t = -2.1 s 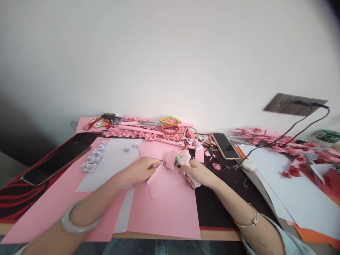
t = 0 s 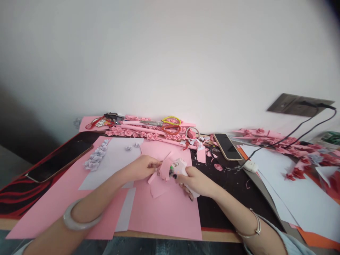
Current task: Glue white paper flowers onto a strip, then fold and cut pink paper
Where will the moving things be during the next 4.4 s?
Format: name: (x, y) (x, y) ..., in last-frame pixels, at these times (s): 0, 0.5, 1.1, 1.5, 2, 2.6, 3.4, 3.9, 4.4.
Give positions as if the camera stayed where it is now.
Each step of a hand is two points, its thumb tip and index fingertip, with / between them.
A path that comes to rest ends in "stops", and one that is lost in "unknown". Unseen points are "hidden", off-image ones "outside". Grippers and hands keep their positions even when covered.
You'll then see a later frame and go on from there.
small glue gun with pink paper scraps stuck on it: (179, 169) (178, 170) (177, 172) (176, 174) (176, 172) (176, 172) (177, 173) (181, 167) (184, 163)
right hand: (179, 178)/(183, 187) (178, 180)/(184, 192) (177, 182)/(184, 195) (177, 183)/(185, 197) (176, 184)/(184, 198) (177, 184)/(183, 197) (177, 182)/(185, 195) (181, 175)/(187, 185) (183, 171)/(188, 179)

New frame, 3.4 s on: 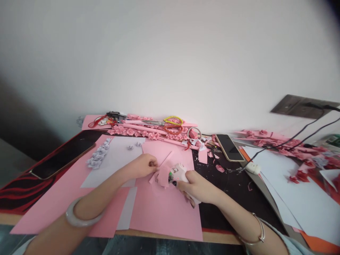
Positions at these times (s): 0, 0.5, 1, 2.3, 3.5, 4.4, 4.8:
small glue gun with pink paper scraps stuck on it: (178, 174) (183, 167) (185, 164) (191, 154) stops
right hand: (179, 183)/(186, 195) (183, 176)/(188, 186) (184, 171)/(189, 180) (188, 163)/(192, 171) (188, 160)/(192, 168) stops

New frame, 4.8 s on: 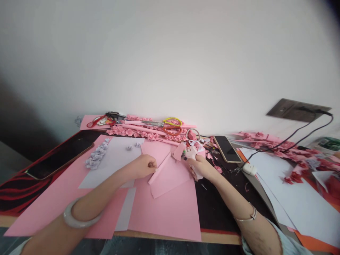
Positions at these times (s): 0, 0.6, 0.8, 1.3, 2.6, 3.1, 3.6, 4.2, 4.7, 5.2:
small glue gun with pink paper scraps stuck on it: (191, 153) (188, 158) (186, 161) (186, 162) (180, 170) (177, 176) stops
right hand: (187, 160)/(191, 168) (184, 166)/(189, 174) (183, 167)/(189, 176) (184, 168)/(189, 177) (179, 180)/(187, 192) (178, 185)/(187, 196) (178, 187)/(187, 196) (179, 186)/(189, 197) (179, 187)/(188, 198) (179, 187)/(186, 195)

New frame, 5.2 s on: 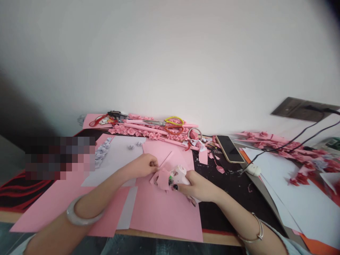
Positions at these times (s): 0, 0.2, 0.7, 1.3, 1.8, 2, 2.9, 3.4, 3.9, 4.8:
small glue gun with pink paper scraps stuck on it: (179, 176) (179, 176) (179, 174) (182, 171) (186, 164) (188, 160) (207, 139) (208, 144) (209, 149) (209, 149)
folded pink paper strip: (161, 166) (161, 167) (161, 167) (161, 167) (161, 168) (160, 168) (160, 167) (161, 167) (161, 165) (169, 163)
right hand: (180, 187)/(187, 196) (180, 187)/(188, 196) (180, 185)/(188, 197) (181, 180)/(188, 192) (185, 170)/(191, 181) (186, 165)/(192, 174) (207, 147)/(206, 144) (206, 148)/(210, 141) (180, 160)/(170, 153) (181, 162)/(177, 165)

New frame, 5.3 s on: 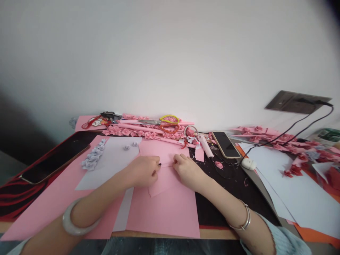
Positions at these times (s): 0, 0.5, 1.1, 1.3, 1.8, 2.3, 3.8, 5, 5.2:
folded pink paper strip: (166, 165) (166, 165) (164, 165) (164, 165) (165, 165) (166, 162) (168, 161) (169, 154) (169, 154)
left hand: (153, 172)/(153, 176) (154, 174)/(153, 175) (146, 177)/(144, 181) (146, 176)/(143, 182) (153, 163)/(155, 165) (155, 165)/(157, 165) (159, 162)/(163, 161) (157, 152)/(158, 154) (156, 152)/(158, 154)
right hand: (177, 168)/(175, 170) (179, 170)/(176, 169) (184, 170)/(183, 170) (185, 170)/(185, 171) (180, 164)/(176, 161) (179, 162)/(176, 162) (178, 163)/(178, 167) (185, 149)/(184, 154) (189, 147)/(186, 153)

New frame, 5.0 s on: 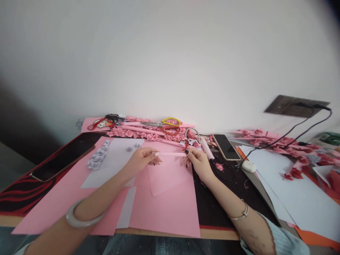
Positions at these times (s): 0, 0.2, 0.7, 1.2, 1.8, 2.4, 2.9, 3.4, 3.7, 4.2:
folded pink paper strip: (171, 154) (171, 154) (171, 152) (165, 153) (131, 150) hidden hidden hidden (160, 161) (164, 173)
folded pink paper strip: hidden hidden hidden hidden hidden hidden (138, 153) (141, 150) (157, 161) (155, 171)
left hand: (159, 153)/(160, 154) (159, 152)/(160, 154) (157, 150)/(158, 152) (158, 151)/(160, 151) (131, 138)/(132, 146) (142, 156)/(139, 155) (141, 160)/(138, 162) (142, 156)/(141, 152) (158, 166)/(158, 158) (167, 162)/(172, 170)
right hand: (186, 150)/(185, 155) (190, 148)/(187, 154) (192, 147)/(190, 152) (181, 155)/(185, 163) (185, 155)/(186, 162) (188, 153)/(186, 158) (178, 163)/(176, 168) (179, 162)/(179, 169) (179, 158)/(176, 159) (176, 160)/(176, 165)

